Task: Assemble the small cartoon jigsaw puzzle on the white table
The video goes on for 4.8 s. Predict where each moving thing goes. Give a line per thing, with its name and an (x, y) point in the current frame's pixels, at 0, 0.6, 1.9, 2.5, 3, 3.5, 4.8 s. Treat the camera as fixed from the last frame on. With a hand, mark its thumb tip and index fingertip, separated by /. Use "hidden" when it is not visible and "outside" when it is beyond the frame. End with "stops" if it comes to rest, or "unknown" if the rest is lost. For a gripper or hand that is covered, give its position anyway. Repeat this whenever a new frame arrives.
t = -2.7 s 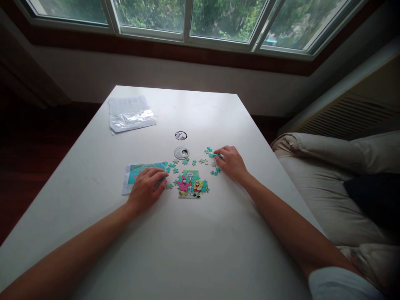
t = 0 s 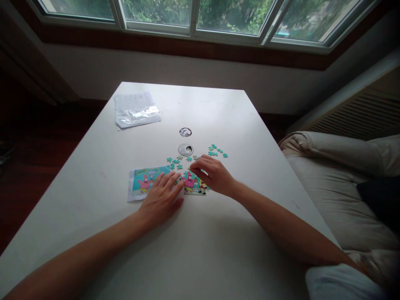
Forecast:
left hand: (181, 197)/(187, 184) (188, 214)/(195, 200) (191, 220)/(196, 202) (190, 215)/(196, 199) stops
right hand: (193, 169)/(193, 173) (180, 157)/(178, 155) (204, 164)/(206, 164) (211, 180)/(207, 174) (212, 178)/(215, 178) (212, 184)/(208, 182) (208, 185)/(204, 185)

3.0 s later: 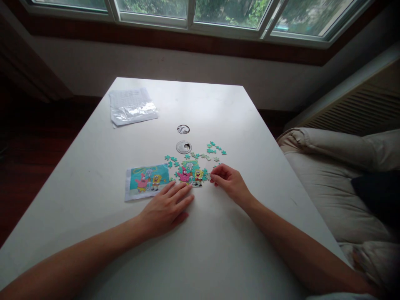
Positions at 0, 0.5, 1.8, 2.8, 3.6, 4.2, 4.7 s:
left hand: (187, 213)/(194, 199) (186, 213)/(194, 199) (186, 213)/(194, 199) (186, 213)/(194, 198) (186, 213)/(194, 199) (186, 213)/(194, 199) (188, 220)/(196, 213)
right hand: (210, 176)/(213, 175) (210, 181)/(206, 180) (206, 182)/(203, 182) (207, 191)/(201, 189) (207, 189)/(200, 189) (212, 183)/(206, 182) (211, 182)/(205, 177)

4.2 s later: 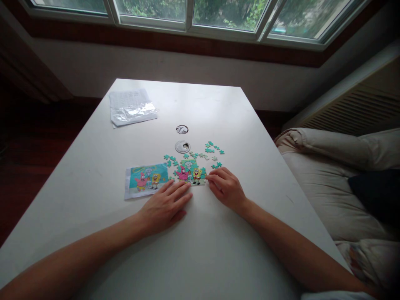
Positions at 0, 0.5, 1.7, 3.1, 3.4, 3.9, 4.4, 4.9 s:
left hand: (184, 211)/(192, 197) (186, 218)/(194, 211) (184, 211)/(193, 201) (170, 182)/(173, 180) (168, 183)/(171, 183) (172, 189)/(176, 183) (164, 177)/(164, 165) (153, 175)/(158, 167)
right hand: (210, 182)/(204, 181) (209, 180)/(204, 176) (219, 156)/(215, 157) (199, 183)/(195, 172) (203, 174)/(199, 168) (227, 154)/(221, 153) (216, 167)/(213, 163) (215, 167)/(210, 168)

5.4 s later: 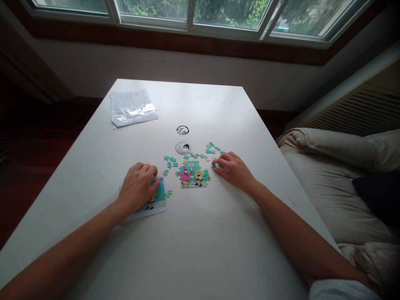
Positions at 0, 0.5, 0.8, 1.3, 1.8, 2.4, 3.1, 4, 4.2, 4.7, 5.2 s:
cartoon reference picture sheet: (143, 198) (143, 204) (143, 203) (142, 203) (144, 189) (141, 182) stops
left hand: (159, 179)/(156, 179) (163, 178)/(167, 174) (164, 180)/(168, 178) (148, 182)/(151, 177) (149, 171)/(151, 172) (154, 172)/(157, 172) (177, 212)/(184, 200) (196, 211)/(202, 198) (196, 212)/(201, 199) (195, 211)/(203, 199) (202, 224)/(210, 212)
right hand: (215, 169)/(212, 165) (225, 159)/(219, 158) (231, 155)/(227, 154) (226, 158)/(221, 157) (221, 160)/(217, 160) (220, 160)/(216, 160) (215, 164)/(211, 164) (226, 155)/(221, 154) (228, 158)/(222, 156) (219, 161)/(217, 158) (217, 163)/(216, 162)

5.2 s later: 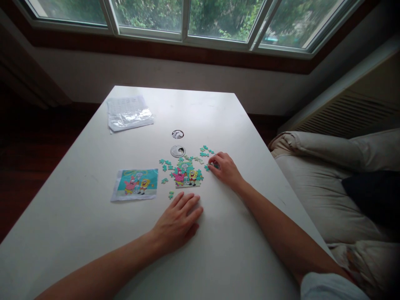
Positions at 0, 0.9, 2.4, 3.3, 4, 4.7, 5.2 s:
left hand: (196, 224)/(203, 212) (193, 216)/(200, 208) (167, 180)/(170, 177) (174, 187)/(176, 186) (176, 189)/(177, 188) (176, 195)/(180, 188) (179, 197)/(181, 187)
right hand: (210, 166)/(209, 165) (209, 167)/(213, 167) (192, 184)/(192, 184) (193, 184)/(193, 185) (192, 184)/(192, 186) (198, 177)/(197, 177) (214, 166)/(212, 165)

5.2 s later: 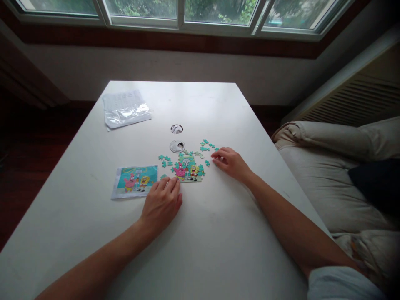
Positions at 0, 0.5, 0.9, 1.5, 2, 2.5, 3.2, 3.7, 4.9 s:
left hand: (180, 194)/(181, 183) (185, 200)/(188, 190) (194, 211)/(196, 209) (193, 209)/(196, 207) (193, 209)/(196, 206) stops
right hand: (215, 160)/(212, 160) (209, 165)/(206, 162) (209, 165)/(209, 164) (206, 163)/(205, 162) (204, 166)/(203, 165) stops

